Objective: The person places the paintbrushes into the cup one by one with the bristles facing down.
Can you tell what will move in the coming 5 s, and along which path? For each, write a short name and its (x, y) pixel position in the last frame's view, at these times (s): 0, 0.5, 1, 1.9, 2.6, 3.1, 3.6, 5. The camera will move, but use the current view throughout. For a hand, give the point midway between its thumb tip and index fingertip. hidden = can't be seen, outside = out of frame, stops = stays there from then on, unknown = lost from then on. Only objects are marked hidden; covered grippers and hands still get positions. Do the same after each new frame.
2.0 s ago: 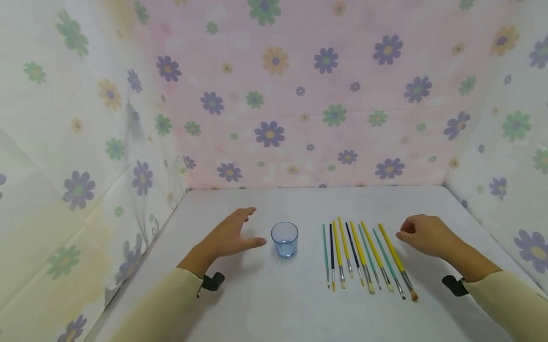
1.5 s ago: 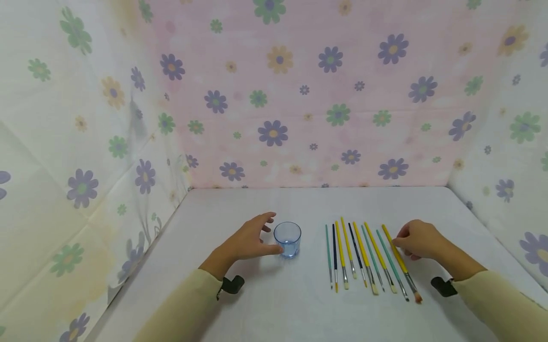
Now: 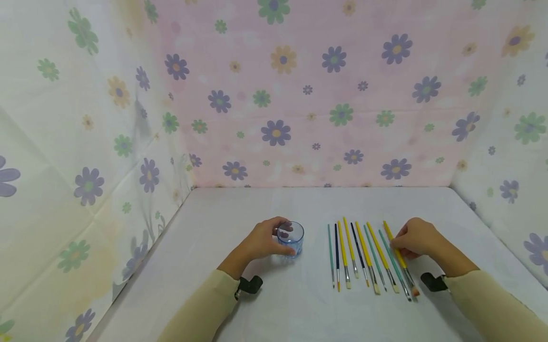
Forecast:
thick yellow paintbrush with brown bristles: (401, 259) (392, 245) (380, 225) (355, 195) (339, 189) (317, 200) (304, 213) (300, 215)
right hand: (389, 245) (380, 232) (371, 210) (351, 186) (336, 183) (312, 197) (299, 208) (300, 214)

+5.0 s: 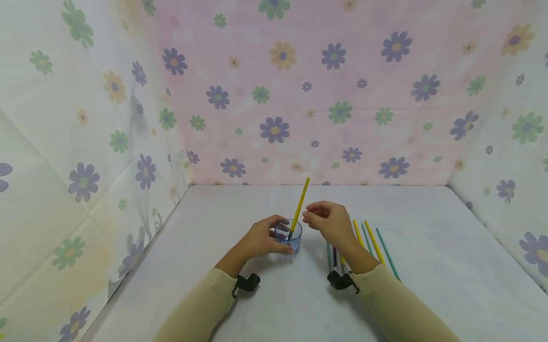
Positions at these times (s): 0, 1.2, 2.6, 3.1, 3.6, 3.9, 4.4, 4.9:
right hand: (299, 212) (306, 207) (342, 216) (361, 214) (375, 214) (375, 219) (378, 232) (378, 241)

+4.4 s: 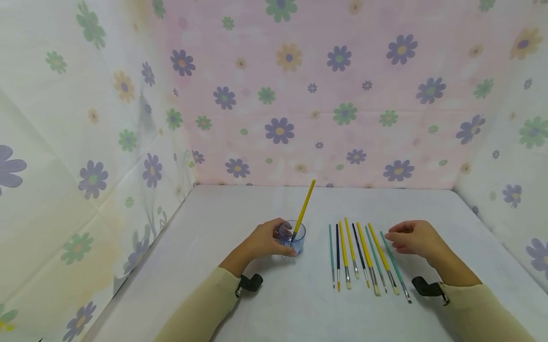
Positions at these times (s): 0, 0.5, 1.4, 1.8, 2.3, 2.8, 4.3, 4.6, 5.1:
teal green paintbrush: (396, 267) (396, 267) (396, 266) (396, 267) (396, 267) (395, 267) (398, 263) (398, 254) (394, 241)
right hand: (382, 234) (383, 243) (383, 248) (383, 250) (383, 251) (384, 252) (387, 246) (387, 237) (383, 224)

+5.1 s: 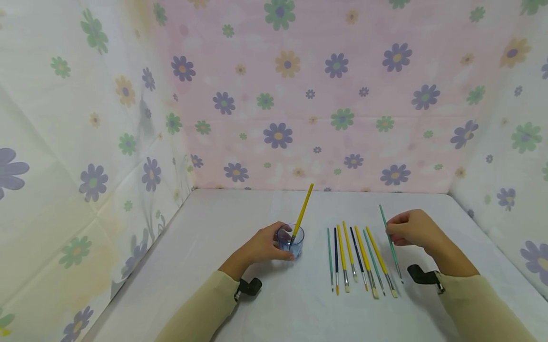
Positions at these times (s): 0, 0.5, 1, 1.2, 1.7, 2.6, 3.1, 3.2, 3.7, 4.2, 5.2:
teal green paintbrush: (391, 244) (379, 226) (371, 220) (367, 214) (351, 209) (327, 212) (320, 212) (319, 214) (309, 226) (309, 227) (303, 220)
right hand: (380, 227) (371, 210) (366, 207) (363, 202) (348, 202) (325, 207) (317, 210) (317, 210) (307, 220) (305, 224) (321, 213)

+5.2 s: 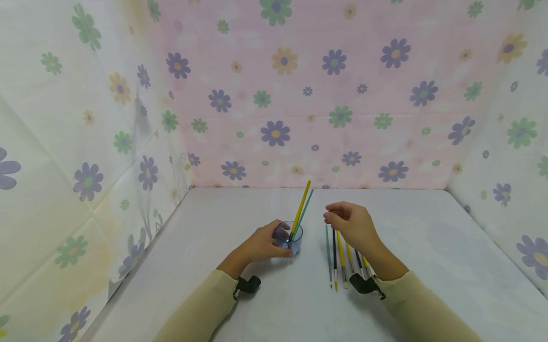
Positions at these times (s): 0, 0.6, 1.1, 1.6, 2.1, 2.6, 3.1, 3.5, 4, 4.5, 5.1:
yellow paintbrush with pale bristles: (379, 259) (379, 259) (379, 259) (379, 259) (379, 259) (380, 259) (381, 259) (380, 258) (379, 254) (377, 247) (371, 238)
right hand: (319, 212) (335, 209) (350, 211) (362, 220) (367, 236) (368, 244) (370, 244) (369, 243) (369, 239) (368, 232) (362, 225)

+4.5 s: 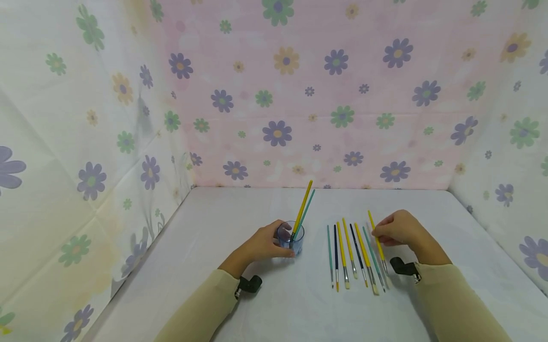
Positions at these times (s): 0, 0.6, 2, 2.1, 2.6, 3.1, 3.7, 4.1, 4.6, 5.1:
yellow paintbrush with pale bristles: (379, 247) (373, 238) (358, 216) (356, 215) (351, 207) (345, 203) (333, 206) (324, 210) (321, 212) (312, 221)
right hand: (370, 232) (363, 225) (353, 205) (353, 204) (349, 199) (344, 198) (331, 201) (322, 207) (319, 209) (310, 217)

